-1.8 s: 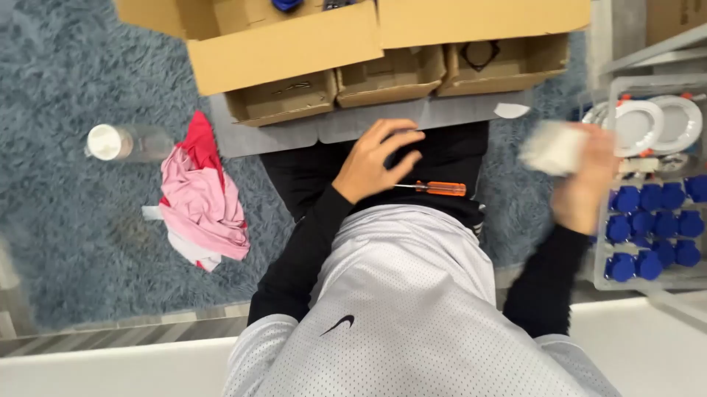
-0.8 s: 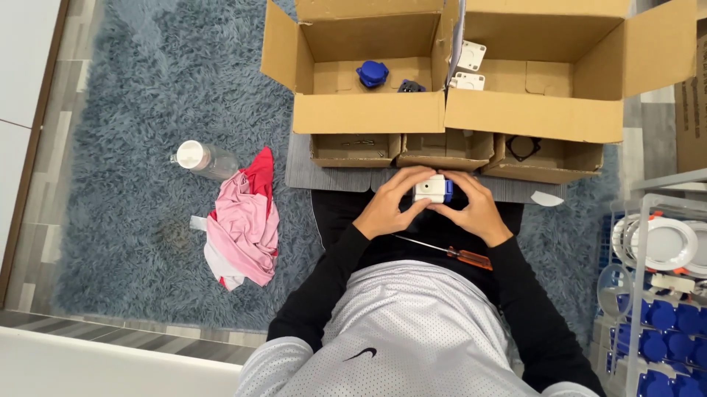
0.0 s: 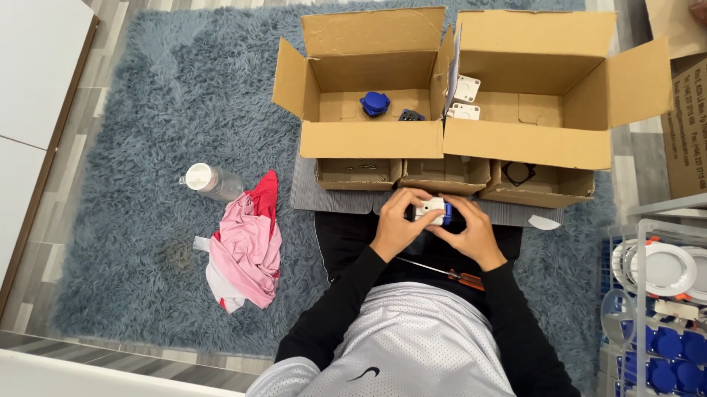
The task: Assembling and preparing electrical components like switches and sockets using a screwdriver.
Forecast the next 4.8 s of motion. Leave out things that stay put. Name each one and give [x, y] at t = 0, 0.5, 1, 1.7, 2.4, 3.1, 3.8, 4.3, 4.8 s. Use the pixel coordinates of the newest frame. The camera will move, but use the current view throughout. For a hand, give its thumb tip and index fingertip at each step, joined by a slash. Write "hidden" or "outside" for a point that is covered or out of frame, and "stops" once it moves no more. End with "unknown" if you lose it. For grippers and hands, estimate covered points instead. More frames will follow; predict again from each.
left hand: [441, 211]/[420, 211] [425, 212]/[432, 206] [425, 214]/[440, 208] [428, 212]/[440, 203] [430, 211]/[438, 205] [433, 211]/[440, 206] [442, 217]/[433, 205] [440, 212]/[438, 202] [452, 214]/[447, 211]

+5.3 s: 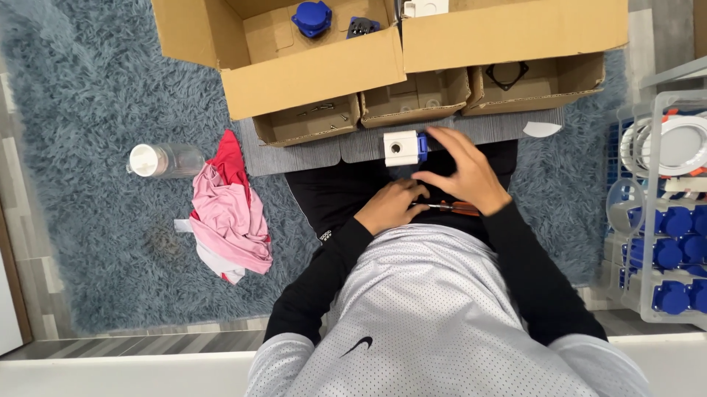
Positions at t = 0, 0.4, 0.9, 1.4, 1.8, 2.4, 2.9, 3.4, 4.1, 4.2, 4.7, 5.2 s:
orange-handled screwdriver: [449, 206] [448, 205] [461, 200] [525, 168] [516, 161] [512, 162] [511, 164] [510, 160] stops
left hand: [427, 206]/[426, 199] [422, 209]/[419, 201] [425, 205]/[423, 199] [424, 169]/[417, 137] [422, 159]/[418, 134] [424, 161]/[418, 135] [425, 162]/[417, 134] [422, 161]/[416, 134] stops
right hand: [414, 173]/[426, 129] [467, 195]/[471, 177] [478, 207]/[472, 185] [568, 174]/[569, 164] [556, 165]/[556, 154] [541, 172]/[545, 159] [543, 153]/[538, 160] [547, 143]/[528, 156] [540, 154]/[534, 150] [542, 159]/[540, 149] [543, 156]/[541, 147] [546, 153]/[541, 147]

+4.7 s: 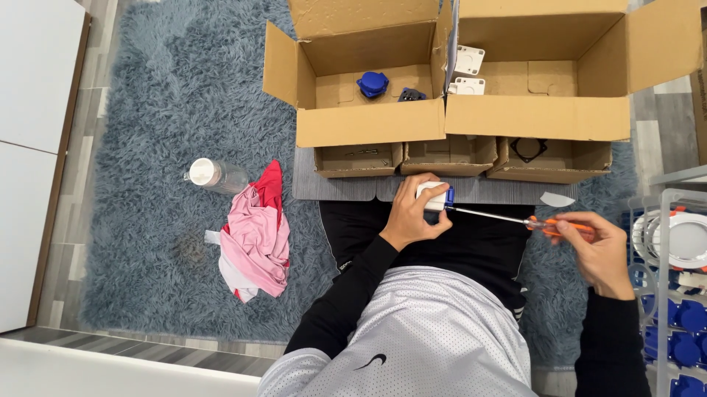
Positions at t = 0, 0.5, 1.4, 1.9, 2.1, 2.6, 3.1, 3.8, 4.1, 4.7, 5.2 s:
orange-handled screwdriver: [530, 223] [531, 223] [533, 221] [533, 220] [534, 222] [536, 222] [543, 221] [549, 217] [548, 214] [546, 218] [530, 222]
left hand: [444, 211]/[445, 186] [444, 209]/[445, 186] [445, 210]/[447, 187] [445, 209]/[447, 187] [445, 210]/[447, 187] [445, 210]/[446, 187] [452, 206]/[448, 188] [387, 166]/[383, 169] [418, 192]/[411, 190] [429, 207]/[437, 181] [426, 209]/[436, 194]
right hand: [558, 225]/[556, 217] [561, 222]/[557, 216] [560, 225]/[553, 213] [559, 233]/[557, 213] [565, 221]/[559, 214] [565, 221]/[560, 213] [572, 232]/[573, 222] [579, 232]/[582, 222] [580, 233]/[580, 220] [591, 226]/[588, 221] [570, 226]/[569, 222]

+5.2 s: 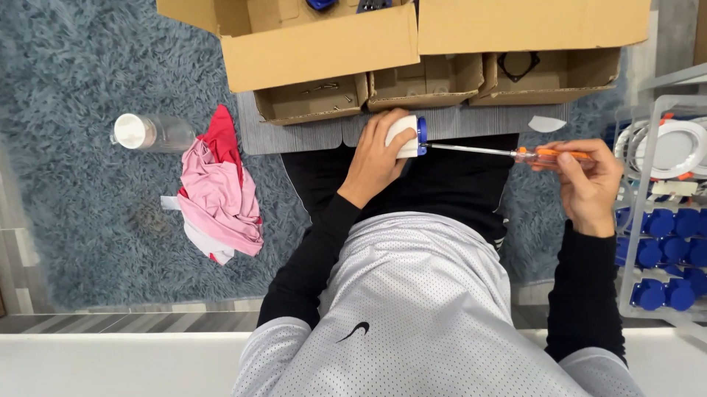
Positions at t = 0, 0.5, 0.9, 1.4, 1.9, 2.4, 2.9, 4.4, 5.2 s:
left hand: [402, 149]/[412, 132] [428, 158]/[416, 126] [428, 159]/[417, 124] [428, 158]/[418, 125] [429, 158]/[419, 125] [429, 158]/[418, 124] [429, 157]/[418, 125] [421, 152]/[418, 125] [425, 143]/[429, 137]
right hand: [562, 155]/[561, 151] [551, 150]/[542, 155] [542, 170]/[552, 158] [543, 162]/[548, 151] [545, 155]/[546, 148] [545, 153]/[544, 148] [548, 153]/[545, 147] [544, 165]/[551, 154] [551, 175]/[559, 170]

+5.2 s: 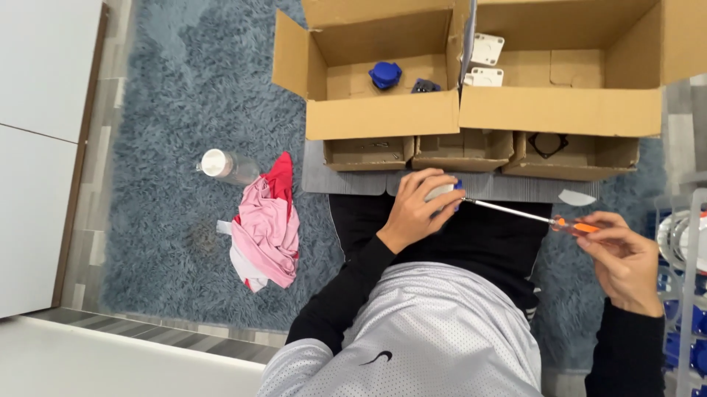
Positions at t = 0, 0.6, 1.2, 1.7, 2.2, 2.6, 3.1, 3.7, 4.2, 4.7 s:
orange-handled screwdriver: [552, 223] [561, 219] [566, 222] [560, 218] [558, 224] [549, 224] [544, 219] stops
left hand: [459, 200]/[462, 194] [391, 153]/[388, 156] [452, 215]/[451, 188] [454, 208]/[452, 176] [450, 206]/[451, 197] [452, 205]/[454, 195] [455, 204]/[459, 193] stops
right hand: [580, 246]/[588, 242] [588, 244]/[596, 236] [598, 242]/[603, 232] [606, 229]/[605, 221] [605, 231]/[604, 225] [594, 231]/[596, 227] [585, 219]/[580, 221] [571, 232]/[567, 217] [575, 215]/[558, 223] [571, 240]/[576, 218]

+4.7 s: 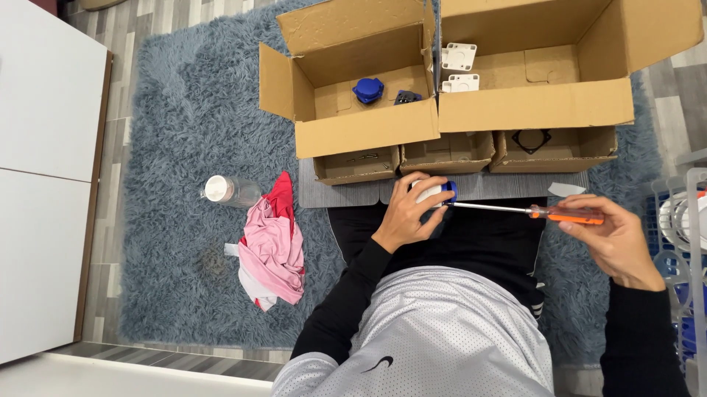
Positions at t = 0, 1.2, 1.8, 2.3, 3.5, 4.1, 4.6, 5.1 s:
right hand: [565, 231]/[567, 208] [562, 224]/[559, 210] [560, 216]/[557, 207] [558, 214]/[548, 212] [558, 209]/[548, 210] [564, 211]/[552, 212] [554, 226]/[561, 216] [565, 217]/[559, 208]

